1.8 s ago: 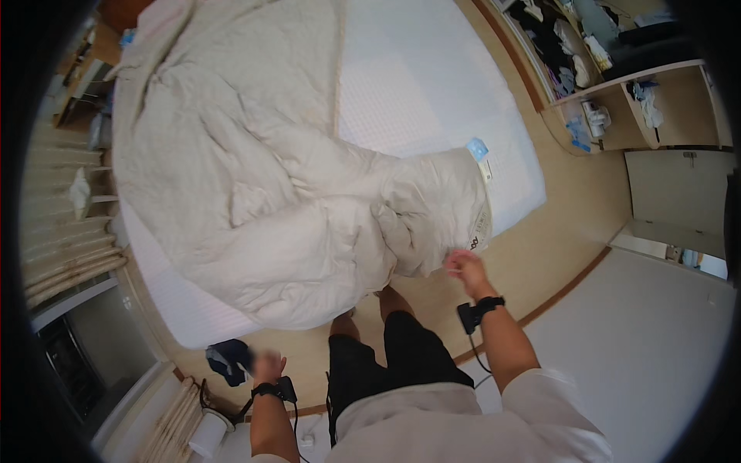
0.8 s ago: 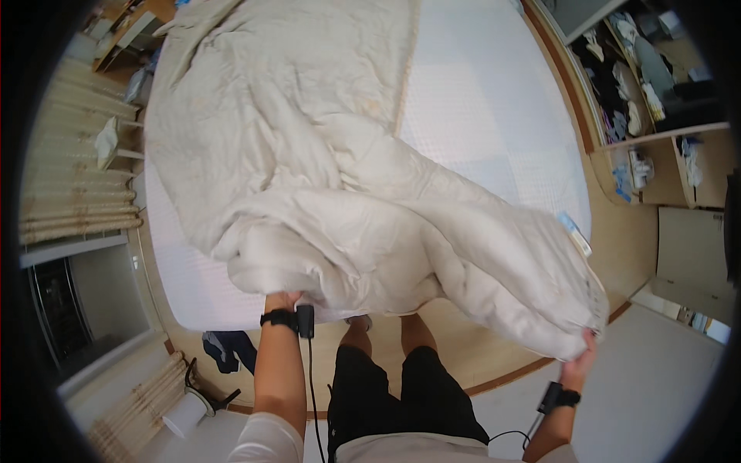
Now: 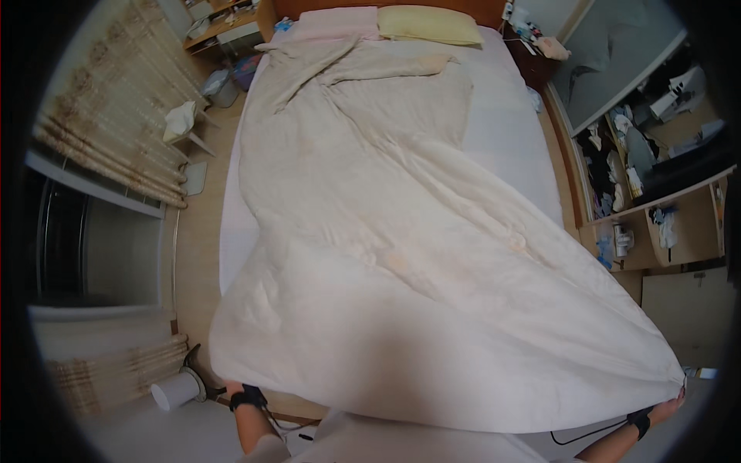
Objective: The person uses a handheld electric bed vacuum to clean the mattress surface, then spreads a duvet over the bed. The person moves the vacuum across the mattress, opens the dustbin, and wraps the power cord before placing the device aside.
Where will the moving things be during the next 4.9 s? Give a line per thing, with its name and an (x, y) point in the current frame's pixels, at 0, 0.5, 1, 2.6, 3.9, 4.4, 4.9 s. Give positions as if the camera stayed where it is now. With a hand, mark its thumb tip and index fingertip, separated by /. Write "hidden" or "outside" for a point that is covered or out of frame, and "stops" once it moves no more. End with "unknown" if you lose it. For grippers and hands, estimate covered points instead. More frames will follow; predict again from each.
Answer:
cream and peach duvet: (388, 231) (363, 191) (371, 176) outside (476, 195) (510, 211) (383, 175)
left hand: (241, 359)/(236, 356) (319, 301)/(309, 276) (336, 285)/(351, 282) (36, 254)/(49, 243) (441, 300)/(438, 277) (483, 296)/(485, 292) (531, 290)/(522, 295)
right hand: (679, 386)/(682, 380) (597, 299)/(603, 270) (429, 332)/(427, 318) unknown

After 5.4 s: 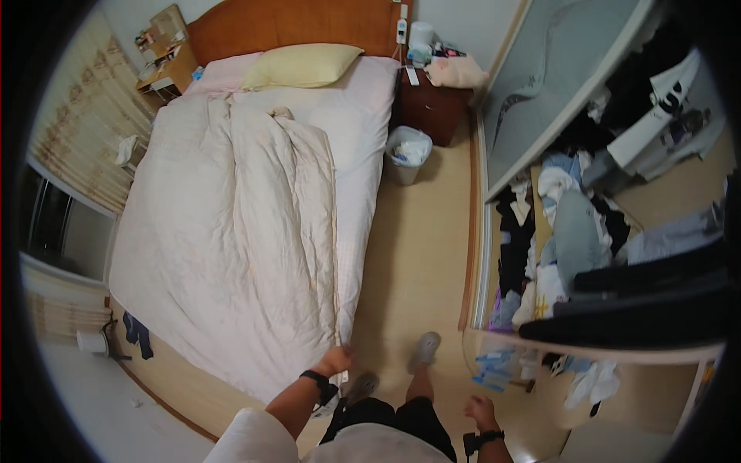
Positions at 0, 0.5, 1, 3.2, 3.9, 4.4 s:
cream and peach duvet: (232, 231) (232, 231) (232, 231) (280, 168) (294, 154) (303, 159)
left hand: (355, 358)/(350, 353) (366, 297)/(360, 301) (333, 218)/(334, 224) (339, 165)/(328, 175) (356, 166)/(352, 171) (384, 162)/(379, 168)
right hand: (468, 397)/(467, 397) (463, 213)/(461, 214) (350, 113)/(352, 115) (391, 124)/(398, 131) (409, 99)/(407, 104) (402, 112)/(401, 118)

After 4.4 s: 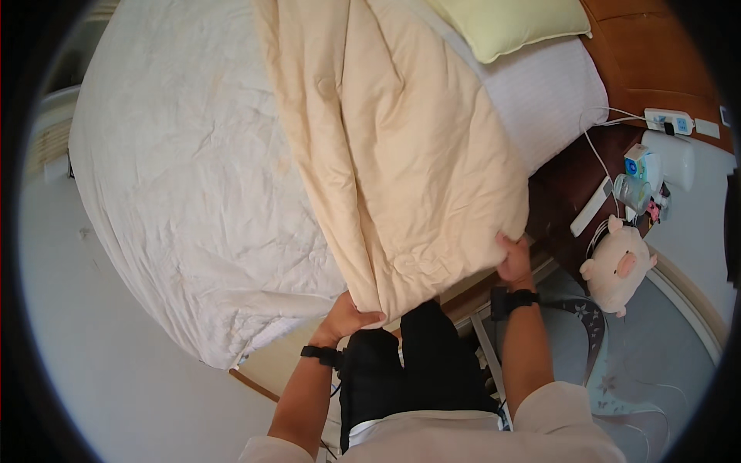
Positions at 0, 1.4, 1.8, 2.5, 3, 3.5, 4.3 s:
cream and peach duvet: (284, 168) (250, 226) (205, 93) stops
left hand: (380, 312)/(377, 291) (253, 360)/(256, 363) (263, 394)/(268, 389) (208, 429)/(210, 426) (175, 393)/(177, 391) (113, 321)/(115, 321) (53, 227)/(56, 227)
right hand: (507, 230)/(500, 219) (383, 287)/(387, 289) (315, 331)/(322, 329) (217, 380)/(221, 373) (155, 339)/(161, 336) (95, 287)/(98, 287) (60, 172)/(63, 174)

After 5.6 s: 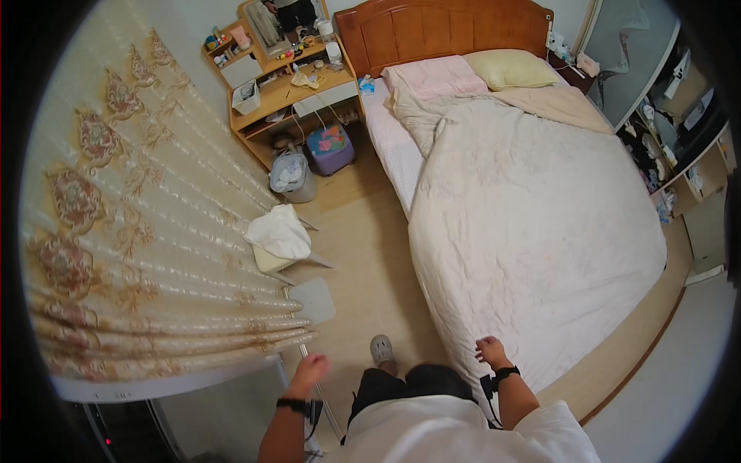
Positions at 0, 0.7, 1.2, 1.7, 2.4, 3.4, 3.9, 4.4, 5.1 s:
cream and peach duvet: (538, 220) (538, 220) (512, 144) (476, 81) (510, 125) (502, 141) (500, 158) (479, 176) (534, 240)
left hand: (325, 358)/(329, 359) (373, 136)/(373, 142) (405, 112)/(400, 113) (365, 48)/(367, 35) (381, 118)/(391, 119) (359, 110)/(357, 104) (346, 132)/(349, 130) (345, 128)/(347, 130) (364, 133)/(365, 131)
right hand: (476, 343)/(476, 346) (465, 255)/(465, 261) (414, 244)/(412, 252) (416, 151)/(415, 157) (425, 143)/(427, 149) (450, 115)/(450, 117) (410, 204)/(411, 210) (401, 208)/(400, 212) (389, 208)/(392, 217)

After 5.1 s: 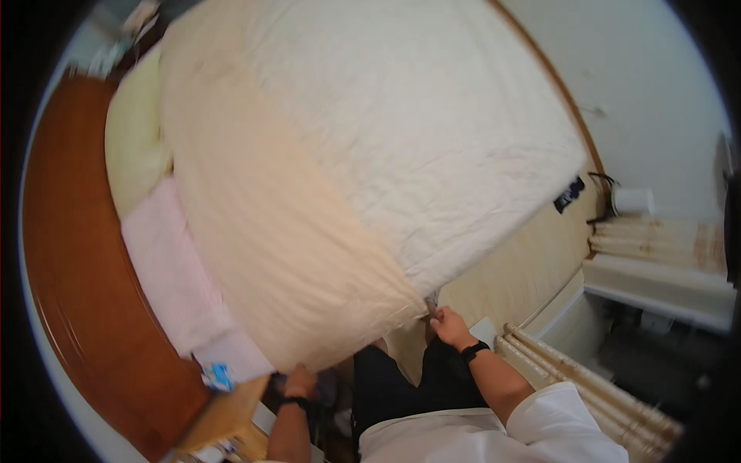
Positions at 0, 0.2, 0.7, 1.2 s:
left hand: (315, 374)/(304, 370) (347, 341)/(333, 331) (501, 257)/(484, 249) (560, 160)/(547, 158)
right hand: (434, 320)/(439, 312) (480, 324)/(479, 319) (604, 291)/(602, 290) (613, 277)/(611, 280)

